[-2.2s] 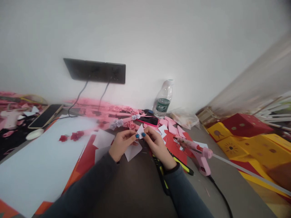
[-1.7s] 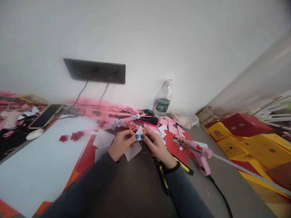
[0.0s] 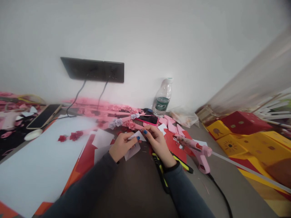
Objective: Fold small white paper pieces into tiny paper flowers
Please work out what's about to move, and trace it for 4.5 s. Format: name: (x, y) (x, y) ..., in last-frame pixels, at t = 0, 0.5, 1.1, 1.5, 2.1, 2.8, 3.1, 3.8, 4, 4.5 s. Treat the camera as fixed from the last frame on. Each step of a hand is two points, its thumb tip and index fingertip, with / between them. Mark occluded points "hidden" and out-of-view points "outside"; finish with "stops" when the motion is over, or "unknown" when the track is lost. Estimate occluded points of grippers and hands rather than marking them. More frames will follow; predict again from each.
left hand: (140, 138)/(141, 143) (139, 134)/(137, 144) (140, 136)/(139, 145) (140, 135)/(137, 142) (140, 134)/(139, 140) (141, 135)/(142, 141) (138, 131)/(139, 135) (139, 132)/(141, 135) (139, 134)/(141, 136) (141, 134)/(142, 138)
right hand: (143, 130)/(142, 133) (141, 131)/(141, 131) (138, 134)/(140, 133) (141, 133)/(140, 131) (143, 132)/(140, 130) (144, 132)/(141, 133) (141, 134)/(137, 133) (145, 132)/(141, 128) (141, 132)/(139, 131) (140, 132)/(138, 135)

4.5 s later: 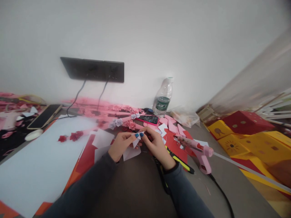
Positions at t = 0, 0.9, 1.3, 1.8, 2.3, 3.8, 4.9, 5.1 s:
small folded white paper: (137, 139) (138, 142) (138, 140) (138, 133) (138, 134) (137, 135) (140, 133) (140, 133)
left hand: (141, 134)/(143, 138) (142, 139)/(144, 143) (142, 135)/(144, 139) (136, 133)/(139, 135) (136, 134)/(138, 132) (132, 135)/(136, 131) (138, 132)/(136, 138) (138, 133)/(135, 138)
right hand: (141, 132)/(138, 135) (140, 134)/(141, 140) (141, 133)/(141, 137) (140, 134)/(140, 139) (140, 136)/(144, 141) (139, 137)/(141, 138) (141, 134)/(137, 133) (140, 134)/(136, 133)

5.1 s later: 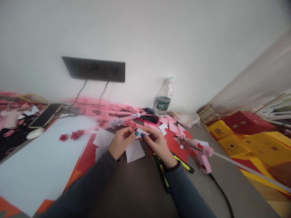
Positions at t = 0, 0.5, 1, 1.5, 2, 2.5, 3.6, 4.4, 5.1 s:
small folded white paper: (141, 133) (141, 132) (140, 133) (140, 133) (140, 134) (140, 135) (137, 137) stops
left hand: (139, 132)/(136, 137) (139, 132)/(135, 138) (137, 133)/(135, 138) (137, 135)/(135, 141) (136, 134)/(135, 141) (139, 134)/(136, 142) (137, 131)/(135, 141) (137, 133)/(139, 143) (141, 134)/(143, 132)
right hand: (141, 134)/(137, 133) (141, 133)/(137, 129) (141, 133)/(136, 129) (141, 133)/(136, 130) (142, 131)/(143, 137) (144, 131)/(144, 139) (138, 137)/(139, 133) (141, 138)/(138, 134) (143, 133)/(142, 136)

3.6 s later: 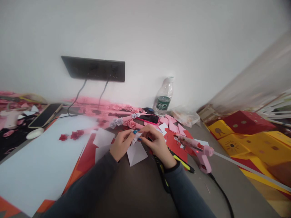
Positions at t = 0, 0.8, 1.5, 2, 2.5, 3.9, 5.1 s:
small folded white paper: (136, 137) (137, 137) (138, 138) (138, 138) (138, 138) (141, 132) (142, 134)
left hand: (137, 131)/(135, 140) (137, 133)/(139, 142) (141, 134)/(143, 131) (140, 136)/(142, 133) (140, 136)/(142, 133) (139, 137)/(138, 132) (137, 134)/(138, 133)
right hand: (138, 137)/(139, 133) (141, 138)/(138, 134) (142, 133)/(142, 135) (143, 132)/(144, 135) (143, 133)/(143, 132) (144, 130)/(144, 137) (139, 135)/(138, 139)

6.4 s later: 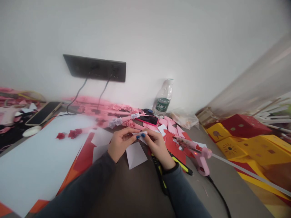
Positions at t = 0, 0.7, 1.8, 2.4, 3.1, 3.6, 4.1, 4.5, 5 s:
small folded white paper: (142, 135) (141, 135) (141, 135) (142, 134) (134, 135) (132, 136) (133, 137) (136, 134) (139, 134)
left hand: (139, 135)/(140, 132) (136, 134)/(135, 135) (139, 135)/(134, 134) (141, 137)/(139, 134) (138, 133)/(132, 138) (137, 133)/(130, 138) (137, 134)/(134, 139) (137, 132)/(139, 138) (139, 135)/(140, 138)
right hand: (141, 133)/(140, 140) (139, 135)/(138, 138) (139, 134)/(140, 140) (143, 131)/(143, 135) (141, 134)/(140, 134) (139, 135)/(136, 138) (138, 137)/(136, 139) (140, 134)/(140, 137) (140, 132)/(140, 133)

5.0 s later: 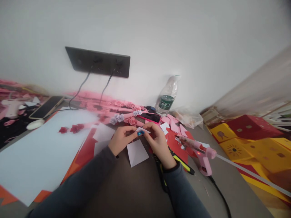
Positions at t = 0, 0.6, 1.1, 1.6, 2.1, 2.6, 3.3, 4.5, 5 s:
left hand: (142, 132)/(141, 135) (140, 132)/(133, 135) (140, 128)/(137, 132) (141, 127)/(140, 131) (142, 132)/(139, 128) (140, 131)/(138, 127) (139, 128)/(136, 128) (138, 128)/(138, 131) (141, 129)/(140, 132)
right hand: (143, 129)/(143, 130) (143, 129)/(143, 133) (145, 129)/(145, 130) (145, 131)/(142, 132) (146, 129)/(144, 124) (144, 132)/(140, 135) (141, 131)/(143, 135) (143, 131)/(143, 136) (145, 130)/(146, 137)

